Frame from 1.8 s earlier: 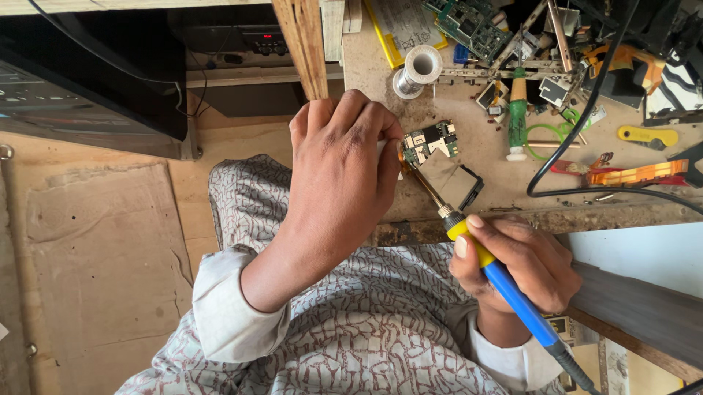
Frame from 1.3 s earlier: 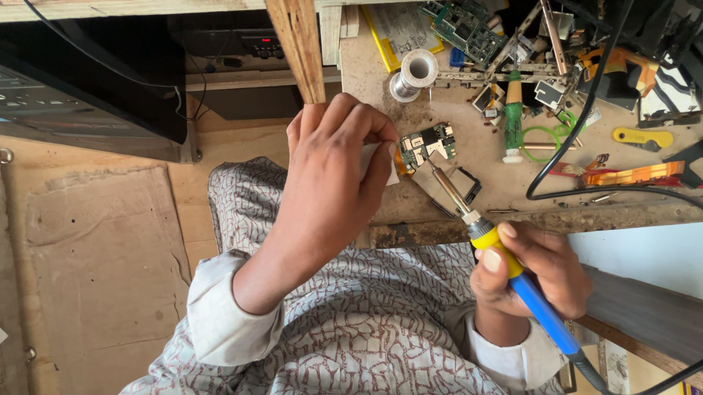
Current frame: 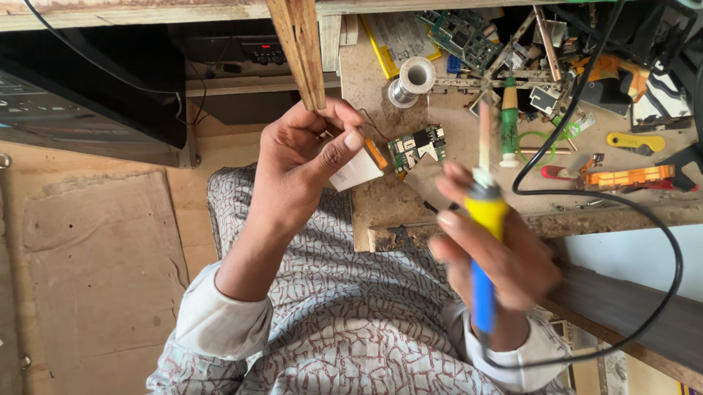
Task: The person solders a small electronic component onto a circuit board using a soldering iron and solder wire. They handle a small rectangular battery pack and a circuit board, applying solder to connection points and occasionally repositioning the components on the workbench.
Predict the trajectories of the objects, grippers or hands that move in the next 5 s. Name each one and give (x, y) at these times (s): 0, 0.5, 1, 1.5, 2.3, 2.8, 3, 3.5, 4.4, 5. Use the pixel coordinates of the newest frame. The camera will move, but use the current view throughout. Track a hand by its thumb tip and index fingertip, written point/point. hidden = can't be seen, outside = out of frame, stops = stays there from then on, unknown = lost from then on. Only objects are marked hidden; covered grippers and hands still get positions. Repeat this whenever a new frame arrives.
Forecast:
blue and yellow soldering iron: (484, 236) (452, 190) (485, 222) (541, 309) (528, 253) (576, 281) (585, 295) (575, 241) (556, 227) (587, 219)
small LCD screen with orange ribbon: (355, 165) (322, 177) (272, 177) (277, 212) (410, 251) (457, 231) (468, 242) (472, 257) (464, 260) (470, 245)
left hand: (361, 140)/(359, 123) (327, 148)/(325, 138) (248, 140)/(264, 140) (275, 157)/(301, 192) (384, 264)/(399, 279) (416, 235)/(439, 222) (420, 240)/(443, 245) (435, 260)/(454, 246) (432, 257)/(448, 247) (432, 266)/(455, 236)
right hand: (437, 241)/(467, 222) (378, 220)/(438, 184) (409, 251)/(463, 214) (502, 343)/(525, 297) (477, 274)/(531, 249) (484, 272)/(565, 281) (504, 282)/(585, 286) (491, 244)/(576, 240) (470, 228)/(549, 219) (509, 196)/(577, 209)

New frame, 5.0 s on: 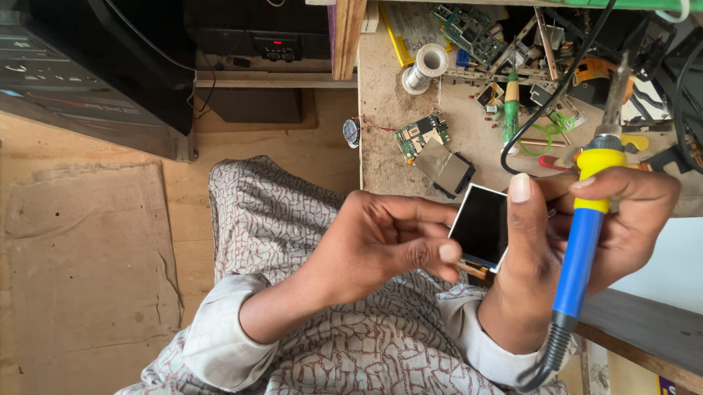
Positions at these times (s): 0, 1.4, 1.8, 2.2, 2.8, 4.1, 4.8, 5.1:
blue and yellow soldering iron: (592, 201) (603, 216) (612, 245) (587, 267) (543, 262) (507, 226) stops
small LCD screen with orange ribbon: (482, 227) (449, 207) outside hidden hidden hidden hidden hidden
left hand: (445, 246)/(467, 221) (402, 218)/(415, 198) (167, 5)/(179, 12) outside (380, 152)/(386, 137) (404, 136)/(406, 120) stops
right hand: (522, 180)/(583, 193) (596, 223)/(597, 203) (616, 276)/(589, 229) (642, 330)/(607, 222) (535, 251)/(544, 221) (495, 203)/(508, 187) (492, 202)/(506, 186) (489, 202)/(505, 184)

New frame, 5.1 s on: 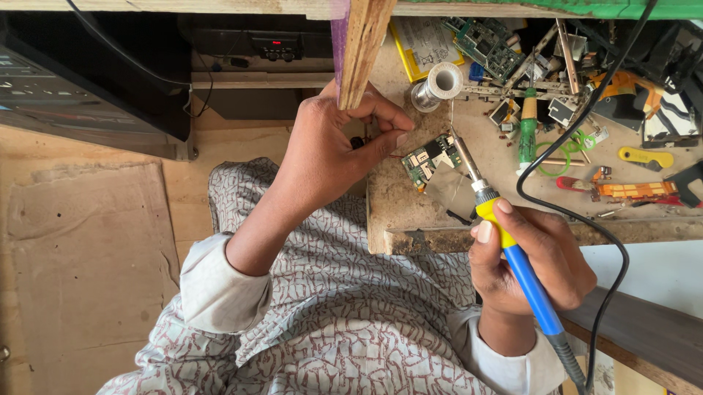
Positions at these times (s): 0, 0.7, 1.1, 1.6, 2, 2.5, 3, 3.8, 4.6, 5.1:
blue and yellow soldering iron: (506, 241) (504, 239) (505, 245) (509, 248) (514, 249) (519, 247) (551, 233) (547, 232) (547, 228) (612, 234)
white spool of solder wire: (437, 88) (437, 88) (437, 88) (436, 94) (432, 85) (407, 96) (408, 107) (405, 104) (407, 102) (426, 96)
left hand: (398, 140)/(400, 123) (403, 132)/(405, 112) (441, 127)/(437, 45) (450, 111)/(468, 82) (441, 103)/(466, 62) (429, 107)/(433, 85) (441, 113)/(443, 94) (445, 111)/(436, 92) (446, 111)/(437, 90) (454, 122)/(465, 77)
right hand: (492, 214)/(509, 197) (488, 213)/(502, 197) (487, 218)/(500, 202) (492, 224)/(504, 206) (498, 224)/(511, 208) (508, 224)/(522, 204) (553, 220)/(550, 200) (554, 217)/(547, 197) (556, 215)/(551, 194) (646, 226)/(614, 211)

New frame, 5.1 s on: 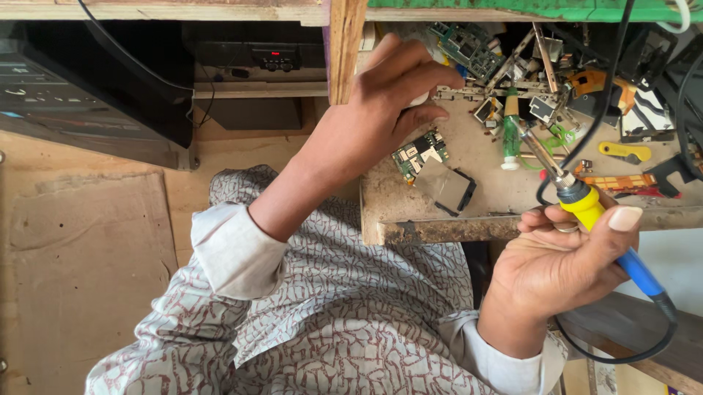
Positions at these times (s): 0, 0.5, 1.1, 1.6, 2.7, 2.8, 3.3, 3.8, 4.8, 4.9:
blue and yellow soldering iron: (601, 228) (595, 226) (490, 258) (481, 253) (475, 250) (473, 251) (466, 257) (462, 258) stops
white spool of solder wire: (417, 97) (404, 101) stops
left hand: (445, 121)/(454, 78) (400, 134)/(415, 50) (391, 150)/(377, 104) (398, 153)/(381, 100) (397, 150)/(356, 88) (397, 150)/(356, 89) (396, 149)/(353, 86) stops
right hand: (632, 219)/(603, 206) (620, 224)/(594, 201) (485, 243)/(490, 220) (476, 236)/(482, 218) (468, 230)/(477, 213) (467, 231)/(475, 212) (459, 238)/(463, 216) (453, 243)/(458, 217) stops

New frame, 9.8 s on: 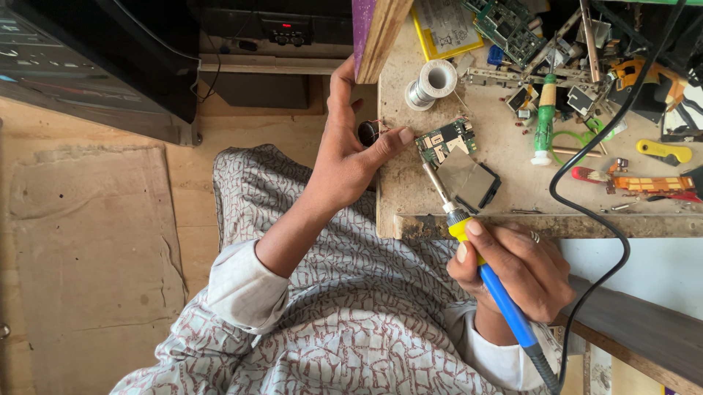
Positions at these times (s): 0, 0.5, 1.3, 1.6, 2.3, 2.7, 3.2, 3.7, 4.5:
blue and yellow soldering iron: (480, 260) (481, 261) (483, 261) (486, 265) (498, 264) (491, 253) (486, 255) stops
right hand: (471, 236)/(477, 217) (472, 237)/(478, 220) (477, 240)/(483, 221) (479, 243)/(484, 224) (495, 239)/(499, 220) (486, 228)/(487, 211) (480, 228)/(481, 214) (482, 233)/(480, 214) (483, 234)/(483, 218)

